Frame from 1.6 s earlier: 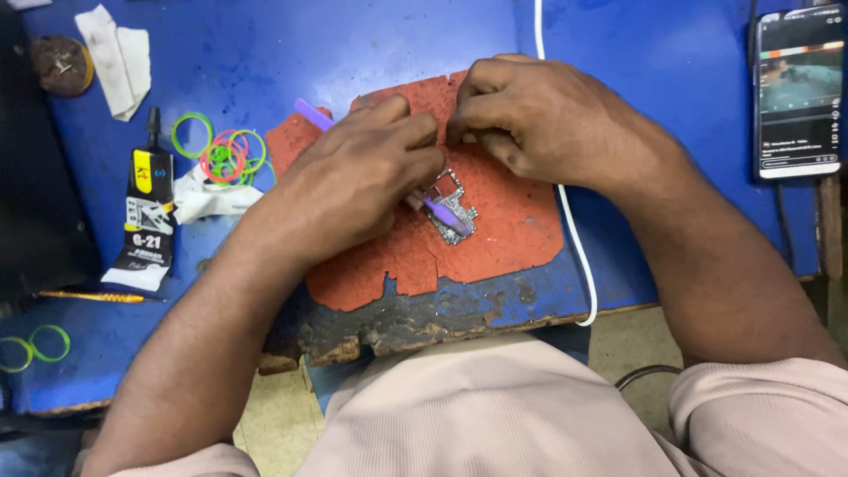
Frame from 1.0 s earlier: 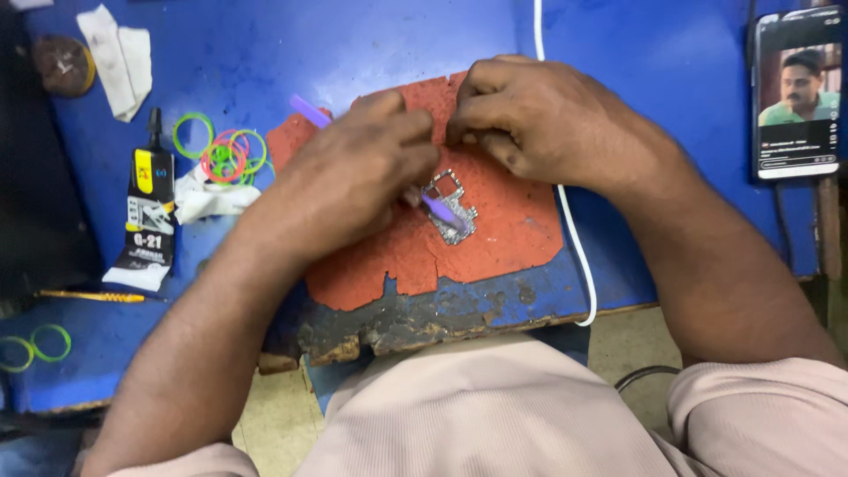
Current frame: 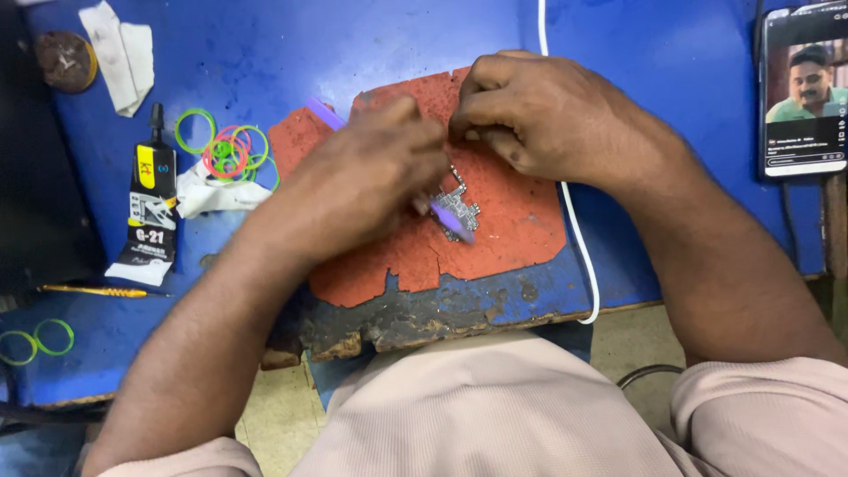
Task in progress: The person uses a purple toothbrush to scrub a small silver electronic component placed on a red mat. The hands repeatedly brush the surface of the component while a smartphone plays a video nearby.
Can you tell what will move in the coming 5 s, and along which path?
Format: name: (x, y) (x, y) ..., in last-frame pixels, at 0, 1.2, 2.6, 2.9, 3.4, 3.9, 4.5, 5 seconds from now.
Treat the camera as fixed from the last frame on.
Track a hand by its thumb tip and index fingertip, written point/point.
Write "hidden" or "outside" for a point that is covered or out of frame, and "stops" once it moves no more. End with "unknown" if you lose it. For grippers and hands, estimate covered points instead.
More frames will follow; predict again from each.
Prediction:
purple toothbrush: (391, 171) (381, 150) (387, 155) (386, 150) (389, 160) (374, 144) (369, 134) (401, 177)
left hand: (416, 195)/(426, 182) (404, 173)/(414, 164) (420, 171)/(426, 167) (411, 165)/(424, 163) (412, 175)/(434, 164) (397, 172)/(406, 163) (392, 159)/(394, 148) (421, 203)/(424, 198)

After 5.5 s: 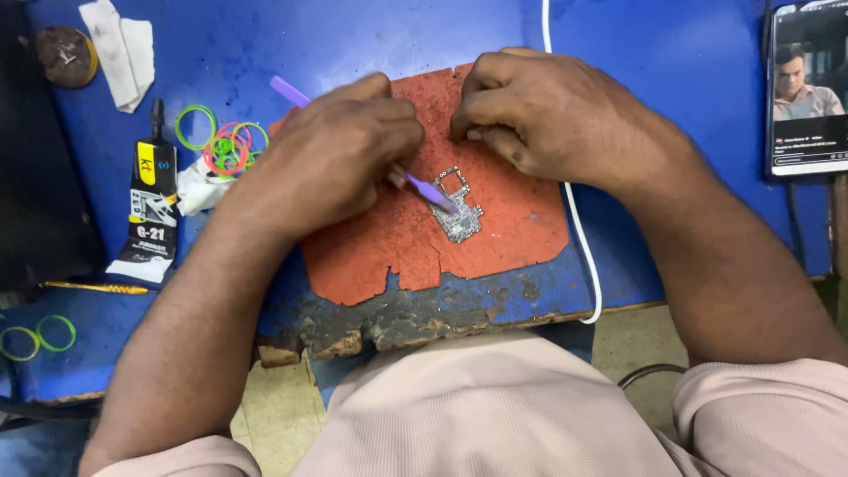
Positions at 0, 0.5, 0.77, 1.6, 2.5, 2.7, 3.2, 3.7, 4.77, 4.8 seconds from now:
purple toothbrush: (364, 144) (386, 169) (390, 173) (362, 144) (385, 163) (370, 151) (363, 153) (387, 174) (378, 170) (370, 160)
left hand: (390, 171)/(391, 163) (403, 193)/(412, 187) (406, 196)/(414, 186) (388, 169)/(392, 161) (403, 187)/(415, 181) (394, 183)/(401, 170) (396, 188)/(397, 175) (411, 198)/(419, 187) (407, 198)/(411, 191) (396, 188)/(405, 180)

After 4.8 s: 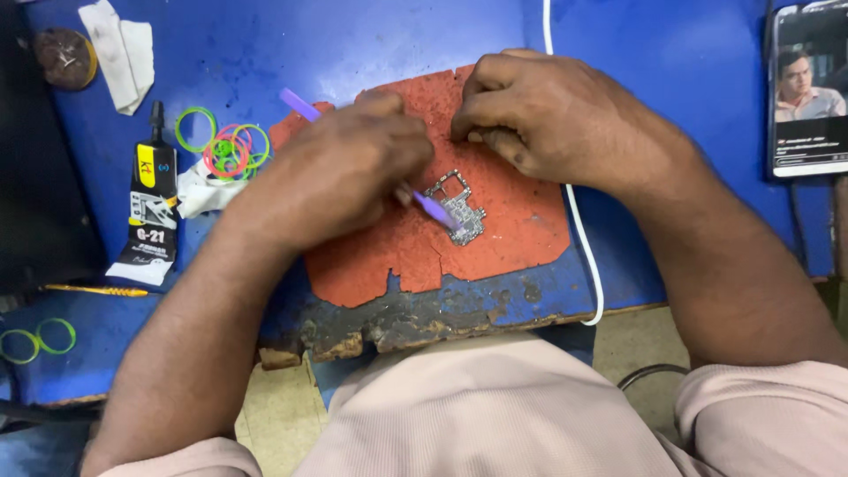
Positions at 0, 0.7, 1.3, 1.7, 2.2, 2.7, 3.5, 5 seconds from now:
purple toothbrush: (371, 159) (375, 163) (364, 157) (368, 155) (388, 171) (385, 158) (395, 175) (375, 149)
left hand: (397, 188)/(406, 180) (399, 194)/(405, 181) (393, 188)/(395, 178) (397, 184)/(401, 173) (418, 184)/(433, 179) (412, 182)/(427, 172) (424, 195)/(438, 179) (398, 174)/(412, 164)

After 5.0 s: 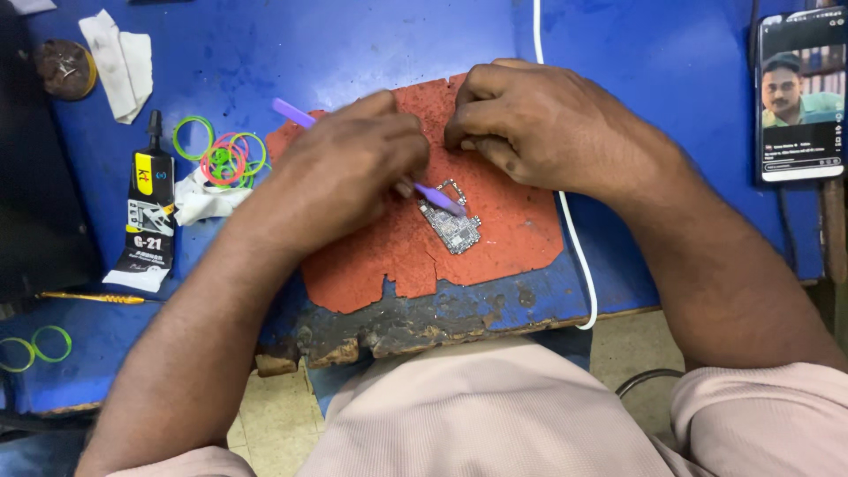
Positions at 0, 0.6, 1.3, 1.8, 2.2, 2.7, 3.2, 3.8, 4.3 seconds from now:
purple toothbrush: (368, 158) (385, 174) (369, 155) (405, 193) (405, 195) (376, 165) (406, 200) (391, 176) (387, 180)
left hand: (391, 182)/(405, 172) (413, 202)/(418, 190) (404, 180)/(411, 173) (443, 220)/(434, 217) (444, 225)/(436, 220) (405, 186)/(410, 184) (440, 226)/(435, 224) (424, 197)/(436, 187) (413, 206)/(430, 188)

